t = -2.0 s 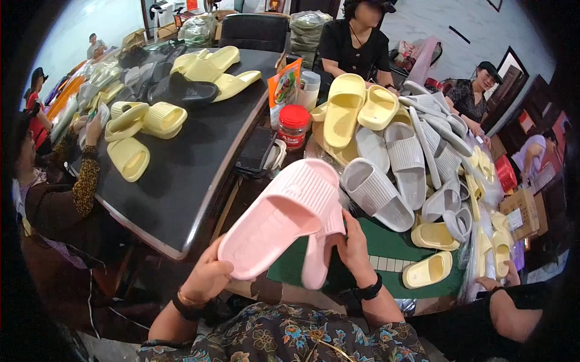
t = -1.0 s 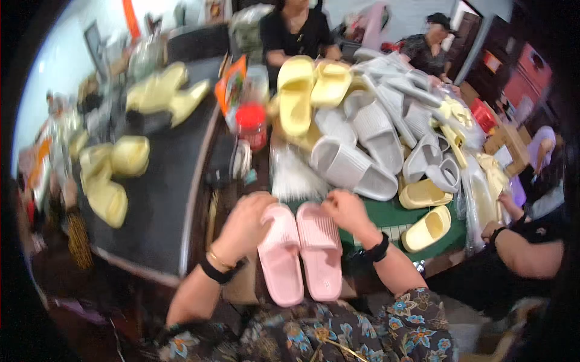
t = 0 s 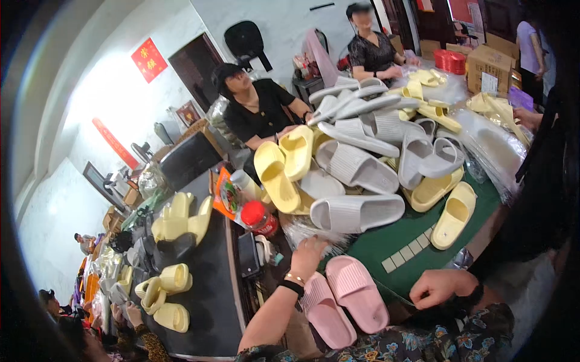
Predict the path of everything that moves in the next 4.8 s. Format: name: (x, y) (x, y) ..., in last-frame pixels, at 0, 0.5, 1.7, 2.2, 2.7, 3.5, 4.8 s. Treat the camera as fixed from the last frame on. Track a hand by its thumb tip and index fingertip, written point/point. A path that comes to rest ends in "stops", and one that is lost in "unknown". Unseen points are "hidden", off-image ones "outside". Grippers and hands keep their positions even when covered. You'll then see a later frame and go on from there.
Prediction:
thin clear plastic tie: hidden hidden (287, 311) hidden hidden (337, 300) hidden
left hand: (321, 258)/(325, 242) (320, 262)/(318, 243) (319, 320)/(328, 329) (340, 325)/(342, 342) (335, 326)/(332, 339) (298, 298)/(294, 297) (352, 267)/(353, 271)
right hand: (420, 310)/(424, 308) (442, 310)/(443, 309) (371, 310)/(372, 307) (376, 320)/(385, 317) (368, 316)/(375, 314) (361, 300)/(355, 289) (355, 314)/(354, 305)

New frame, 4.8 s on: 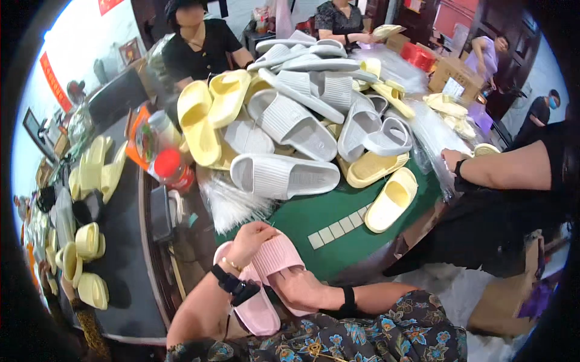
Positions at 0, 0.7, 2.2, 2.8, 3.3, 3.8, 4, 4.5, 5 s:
left hand: (276, 232)/(276, 235) (261, 241)/(261, 242) (258, 239)/(258, 238) (247, 241)/(244, 241) (241, 241)/(240, 243) (247, 242)/(245, 240) (248, 244)/(247, 244) (253, 242)/(251, 239) (213, 243)/(200, 226)
right hand: (279, 286)/(278, 275) (261, 231)/(255, 231) (265, 230)/(261, 232) (253, 237)/(253, 235) (252, 239)/(253, 238) (252, 240)/(255, 239) (256, 243)/(258, 241) (257, 238)/(255, 235) (279, 230)/(276, 222)

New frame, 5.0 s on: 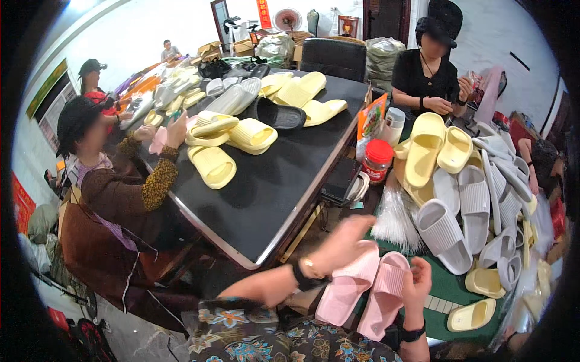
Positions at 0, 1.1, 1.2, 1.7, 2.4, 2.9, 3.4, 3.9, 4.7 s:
pink slide slipper: (348, 284) (361, 264) (375, 261) (523, 305) stops
pink slide slipper: (384, 296) (408, 267) (424, 263) (531, 308) stops
yellow slide slipper: (217, 173) (257, 203) (259, 207) (351, 276) (334, 250) (346, 267) (339, 272) (345, 268) (346, 271)
yellow slide slipper: (205, 158) (262, 173) (268, 172) (419, 243) (434, 282) (385, 286) stops
left hand: (370, 241)/(371, 221) (295, 229)/(301, 218) (298, 234)/(304, 222) (348, 286)/(353, 270) (300, 234)/(307, 227) (352, 250)/(354, 230) (340, 268)/(347, 247) (349, 281)/(355, 266) (395, 238)/(407, 232)
right hand: (406, 272)/(410, 265) (403, 284)/(403, 293) (420, 280)/(420, 289) (453, 270)/(452, 259) (456, 279)/(447, 276) (390, 270)/(404, 252) (394, 275)/(398, 265) (412, 251)/(417, 252) (412, 265)/(413, 271)

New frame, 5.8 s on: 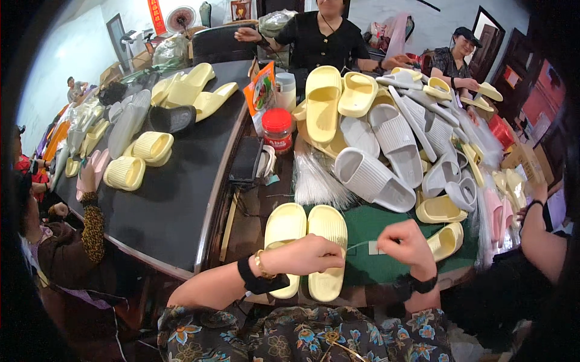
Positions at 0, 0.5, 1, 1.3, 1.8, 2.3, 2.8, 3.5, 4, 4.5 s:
thin clear plastic tie: (360, 244) (303, 235) (304, 271) (305, 287) hidden hidden hidden (305, 249) (297, 254) (302, 240)
left hand: (344, 261)/(338, 263) (264, 216)/(278, 223) (285, 282)/(276, 294) (286, 265)/(277, 278) (285, 250)/(279, 259) (281, 238)/(271, 243) (267, 203)/(257, 208) (271, 218)/(266, 218) (272, 217)/(267, 216) (305, 216)/(303, 215)
right hand: (381, 244)/(382, 247) (339, 260)/(337, 259) (336, 296)/(340, 297) (338, 289)/(345, 292) (328, 284)/(329, 281) (324, 258)/(327, 250) (350, 219)/(354, 218) (344, 214)/(350, 221) (327, 286)/(326, 281) (320, 267)/(322, 252)

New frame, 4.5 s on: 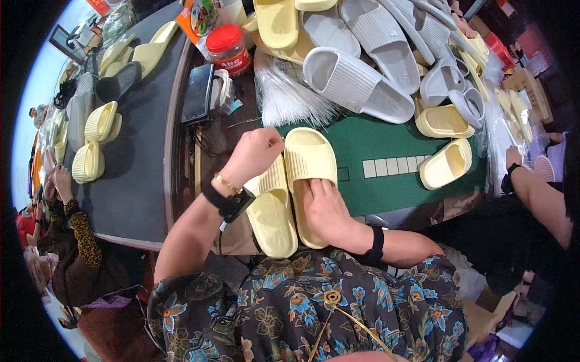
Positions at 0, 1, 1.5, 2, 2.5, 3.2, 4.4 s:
thin clear plastic tie: (281, 175) (287, 137) (288, 143) (287, 143) (290, 141) (288, 142) hidden
left hand: (279, 145)/(277, 143) (278, 138)/(276, 137) (278, 143)/(276, 143) (278, 143)/(276, 142) (278, 145)/(277, 142) (283, 147)/(281, 144) (296, 142)/(292, 140)
right hand: (309, 203)/(309, 185) (293, 139)/(292, 136) (299, 135)/(296, 138) (301, 136)/(296, 140) (301, 137)/(297, 141) (296, 140)/(295, 143) (303, 141)/(305, 142)

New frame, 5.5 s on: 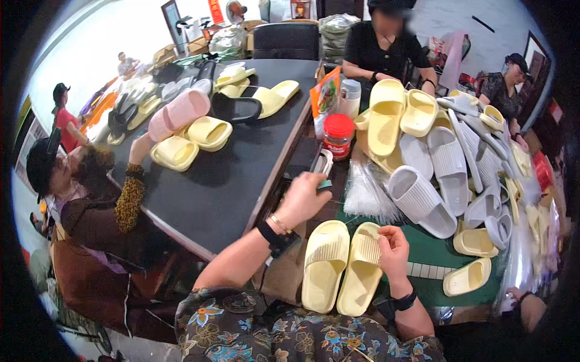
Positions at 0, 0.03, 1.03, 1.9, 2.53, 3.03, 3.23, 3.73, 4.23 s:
yellow slide slipper: (324, 266) (324, 266) (324, 266) (324, 266) (448, 228) (527, 207) stops
yellow slide slipper: (362, 270) (362, 270) (362, 270) (363, 268) (491, 223) (513, 182) stops
yellow slide slipper: (175, 155) (175, 155) (175, 155) (175, 154) (179, 185) (302, 250) (326, 282) (315, 252) (337, 268)
yellow slide slipper: (169, 148) (169, 148) (169, 148) (174, 145) (174, 152) (347, 185) (380, 244) (424, 259) (369, 273)
left hand: (331, 198)/(327, 183) (325, 189)/(320, 175) (321, 153)/(317, 151) (177, 153)/(174, 151) (172, 193)/(172, 181) (281, 259)/(285, 226) (307, 284)/(317, 256) (275, 220)/(281, 209) (341, 250)/(341, 229)
right hand: (381, 236)/(380, 232) (381, 238)/(380, 234) (383, 245)/(381, 242) (373, 274)/(383, 243) (515, 218)/(522, 199) (454, 223)/(455, 206) (406, 231)/(399, 224) (453, 242)/(451, 234) (372, 254)/(379, 242)

